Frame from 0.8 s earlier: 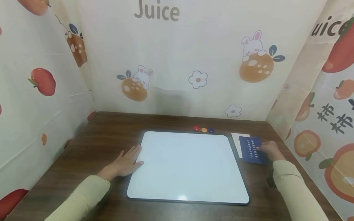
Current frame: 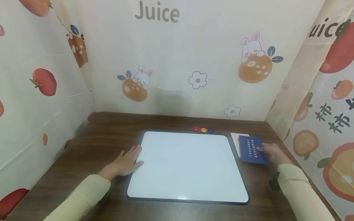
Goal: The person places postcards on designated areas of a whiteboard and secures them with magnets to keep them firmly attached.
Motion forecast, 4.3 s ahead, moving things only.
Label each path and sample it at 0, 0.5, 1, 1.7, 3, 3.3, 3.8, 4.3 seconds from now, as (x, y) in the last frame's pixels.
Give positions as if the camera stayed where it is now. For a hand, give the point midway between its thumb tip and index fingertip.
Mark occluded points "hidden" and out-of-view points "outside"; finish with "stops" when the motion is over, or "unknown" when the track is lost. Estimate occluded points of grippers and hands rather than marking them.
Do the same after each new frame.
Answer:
dark blue postcard: (253, 150) (249, 150) (243, 151) (236, 152) (226, 154) (226, 154) stops
right hand: (262, 148) (258, 147) (251, 148) (243, 150) (232, 151) stops

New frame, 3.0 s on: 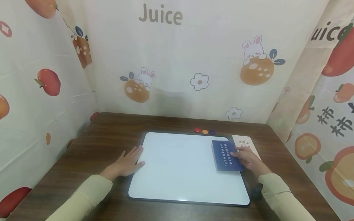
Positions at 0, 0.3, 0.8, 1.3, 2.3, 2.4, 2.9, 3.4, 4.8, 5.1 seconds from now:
right hand: (234, 153) (234, 153) (234, 153) (234, 154) (231, 156) (231, 156) (231, 156) (231, 155) (226, 138) (223, 135)

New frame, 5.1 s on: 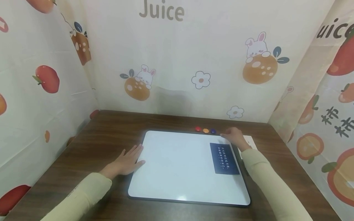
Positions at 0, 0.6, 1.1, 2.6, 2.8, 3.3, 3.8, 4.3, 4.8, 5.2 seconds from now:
round blue magnet: (213, 131) (213, 131) (213, 131) (213, 131) (213, 131) (214, 132) (217, 134) (219, 136) (221, 138) (220, 141)
right hand: (224, 134) (222, 131) (217, 131) (214, 131) (214, 131) (215, 133) (219, 134) (220, 136) (222, 140) (222, 143)

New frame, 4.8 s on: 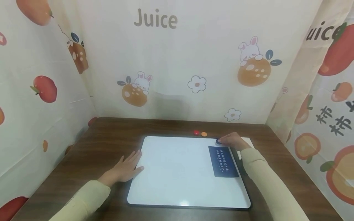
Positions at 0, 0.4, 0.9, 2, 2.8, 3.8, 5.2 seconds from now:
cream postcard with red text: (247, 144) (247, 144) (247, 144) (247, 144) (247, 144) (247, 144) (245, 151)
right hand: (220, 142) (220, 146) (218, 147) (220, 146) (229, 144) (248, 144) (251, 149)

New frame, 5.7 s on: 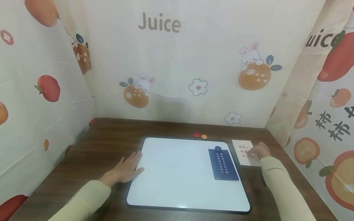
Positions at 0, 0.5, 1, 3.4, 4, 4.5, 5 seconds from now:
cream postcard with red text: (246, 153) (246, 153) (246, 152) (237, 156) (231, 158) (227, 157) hidden
right hand: (255, 151) (257, 152) (254, 152) (244, 154) (238, 155) (234, 155) unknown

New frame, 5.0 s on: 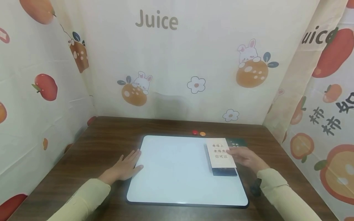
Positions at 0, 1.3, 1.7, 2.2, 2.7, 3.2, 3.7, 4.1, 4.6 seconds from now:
cream postcard with red text: hidden (204, 157) (198, 157) (196, 158) stops

